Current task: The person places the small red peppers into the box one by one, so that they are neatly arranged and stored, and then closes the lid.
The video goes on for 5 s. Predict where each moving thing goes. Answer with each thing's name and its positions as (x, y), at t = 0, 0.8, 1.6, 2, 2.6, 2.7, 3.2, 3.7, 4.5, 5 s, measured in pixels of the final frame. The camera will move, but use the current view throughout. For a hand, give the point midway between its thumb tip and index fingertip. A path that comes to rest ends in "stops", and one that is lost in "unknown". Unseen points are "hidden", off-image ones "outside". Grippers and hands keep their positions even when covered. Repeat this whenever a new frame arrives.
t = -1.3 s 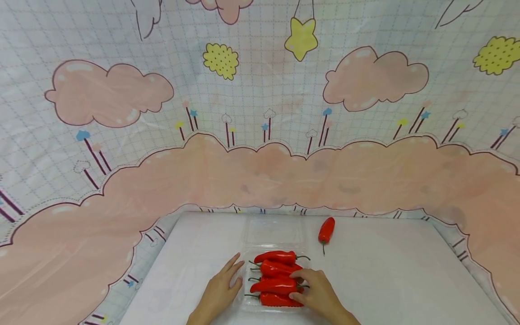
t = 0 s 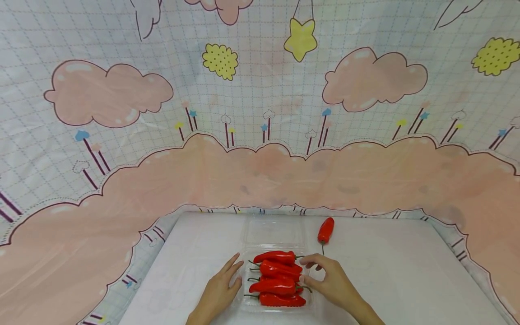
right hand: (294, 271) (306, 253) (318, 243) (323, 238) (325, 235) (326, 235) (324, 234) (322, 233) (321, 231) (325, 233)

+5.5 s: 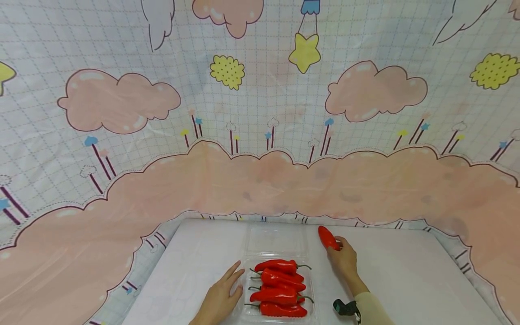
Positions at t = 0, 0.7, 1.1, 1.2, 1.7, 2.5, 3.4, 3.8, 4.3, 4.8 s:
small red pepper: (327, 238) (331, 238) (332, 238) (331, 237) (331, 236) (329, 238) (325, 243) (322, 246) (318, 249) (313, 255)
right hand: (328, 243) (331, 244) (333, 243) (333, 243) (333, 241) (331, 244) (329, 248) (325, 252) (320, 255) (315, 259)

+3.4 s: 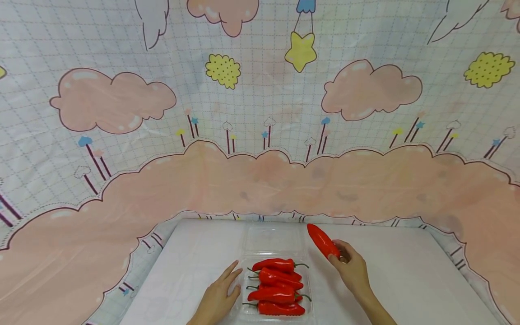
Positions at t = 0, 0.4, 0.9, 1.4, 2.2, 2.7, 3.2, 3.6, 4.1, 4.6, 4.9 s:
small red pepper: (323, 242) (319, 245) (315, 248) (310, 253) (302, 260) (294, 269) (286, 280) (284, 285) (279, 295) (277, 303) (276, 303)
right hand: (326, 247) (323, 250) (318, 254) (312, 258) (305, 265) (297, 273) (292, 283) (289, 286) (285, 296) (283, 302) (281, 302)

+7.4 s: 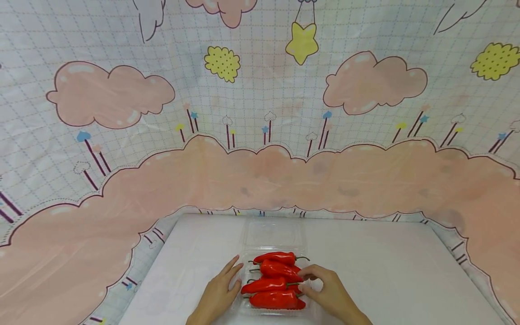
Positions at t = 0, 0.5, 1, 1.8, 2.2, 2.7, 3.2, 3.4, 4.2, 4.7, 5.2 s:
right hand: (292, 281) (302, 265) (308, 250) (307, 237) (304, 237) (301, 239) (298, 240) (299, 239) (300, 233) stops

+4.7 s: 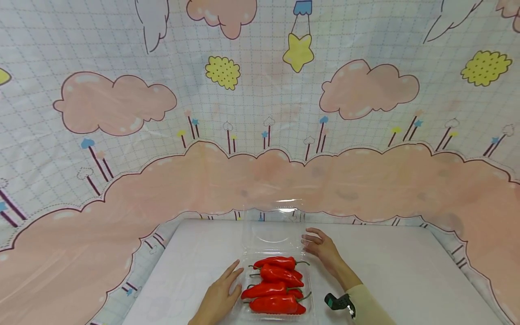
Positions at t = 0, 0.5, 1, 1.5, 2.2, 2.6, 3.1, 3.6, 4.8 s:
clear plastic box with hinged lid: (275, 265) (275, 264) (275, 264) (275, 264) (275, 268) (275, 269) (275, 271) (276, 272) (275, 278)
left hand: (237, 276) (238, 275) (231, 250) (232, 224) (235, 212) (234, 214) (233, 218) (231, 226) (231, 241)
right hand: (300, 236) (301, 236) (301, 238) (301, 240) (302, 244) (303, 241) (307, 226) (307, 227) (308, 241)

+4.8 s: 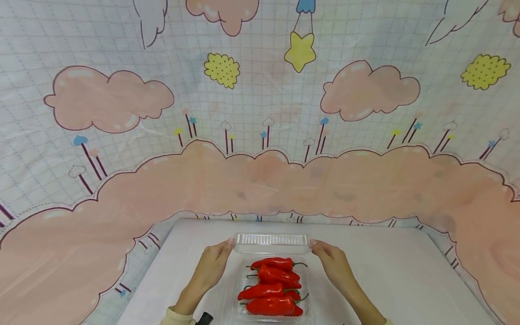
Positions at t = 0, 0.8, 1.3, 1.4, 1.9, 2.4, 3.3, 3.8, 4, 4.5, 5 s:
small red pepper: (271, 306) (273, 292) stops
left hand: (228, 241) (230, 243) (231, 251) (232, 253) (233, 262) (234, 269) (235, 278) stops
right hand: (306, 241) (305, 244) (305, 250) (305, 252) (305, 260) (303, 266) (302, 277) (302, 280) stops

